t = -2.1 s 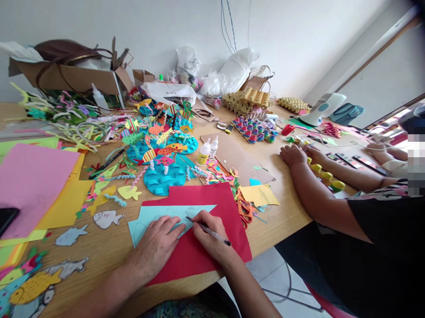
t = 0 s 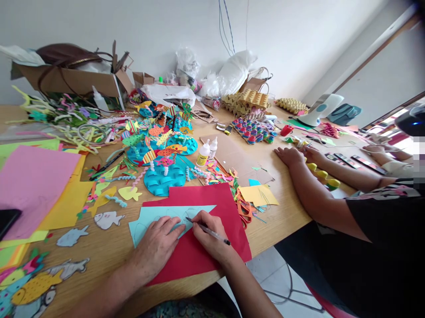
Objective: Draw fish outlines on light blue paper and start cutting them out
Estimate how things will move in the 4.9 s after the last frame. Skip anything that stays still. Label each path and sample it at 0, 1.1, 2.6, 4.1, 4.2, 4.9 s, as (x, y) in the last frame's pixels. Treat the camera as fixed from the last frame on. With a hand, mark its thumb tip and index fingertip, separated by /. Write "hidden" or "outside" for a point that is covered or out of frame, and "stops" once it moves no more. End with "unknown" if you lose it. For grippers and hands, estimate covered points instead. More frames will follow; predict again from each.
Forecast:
black ballpoint pen: (209, 231) (208, 231) (210, 229) (212, 257) (209, 257) (213, 260)
light blue paper with fish outlines: (169, 217) (169, 218) (170, 218) (162, 230) (162, 230) (171, 238)
left hand: (174, 233)/(185, 227) (175, 232)/(186, 227) (174, 234)/(186, 227) (143, 223)/(155, 209) (144, 223)/(156, 209) (161, 220)/(151, 222)
right hand: (197, 225)/(193, 227) (197, 225)/(193, 227) (198, 223)/(195, 225) (199, 244)/(194, 237) (198, 247)/(193, 237) (201, 247)/(199, 233)

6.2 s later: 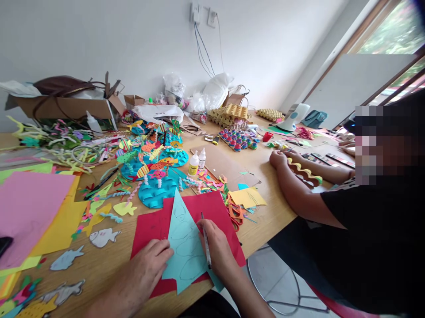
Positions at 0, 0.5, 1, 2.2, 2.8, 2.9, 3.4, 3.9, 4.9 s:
black ballpoint pen: (206, 240) (219, 240) (204, 238) (198, 244) (200, 243) (200, 243) (201, 241) (203, 241) (201, 236)
left hand: (160, 259)/(174, 258) (164, 252)/(176, 253) (166, 250)/(178, 245) stops
right hand: (203, 234)/(195, 228) (202, 226)/(198, 226) (190, 232)/(188, 234) (185, 237)/(181, 238) (187, 235)/(184, 236) (188, 235)/(185, 235) (190, 233)/(186, 234) (192, 232)/(189, 232) (187, 232)/(184, 232)

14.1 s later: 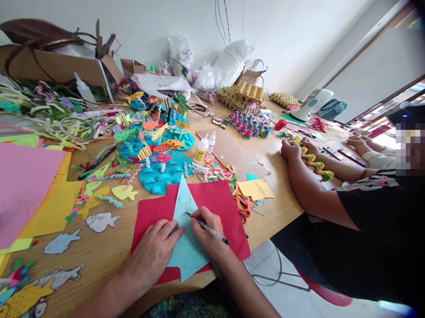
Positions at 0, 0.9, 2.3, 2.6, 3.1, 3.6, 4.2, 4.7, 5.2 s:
black ballpoint pen: (207, 228) (211, 227) (209, 227) (209, 227) (210, 227) (209, 227) (220, 236) (212, 241) (212, 242)
right hand: (195, 219)/(191, 220) (197, 219)/(193, 219) (198, 219)/(194, 218) (198, 219)/(194, 218) (199, 219)/(194, 218) (196, 219)/(192, 218) (203, 226)/(199, 226) (196, 233)/(192, 234) (197, 234)/(192, 235)

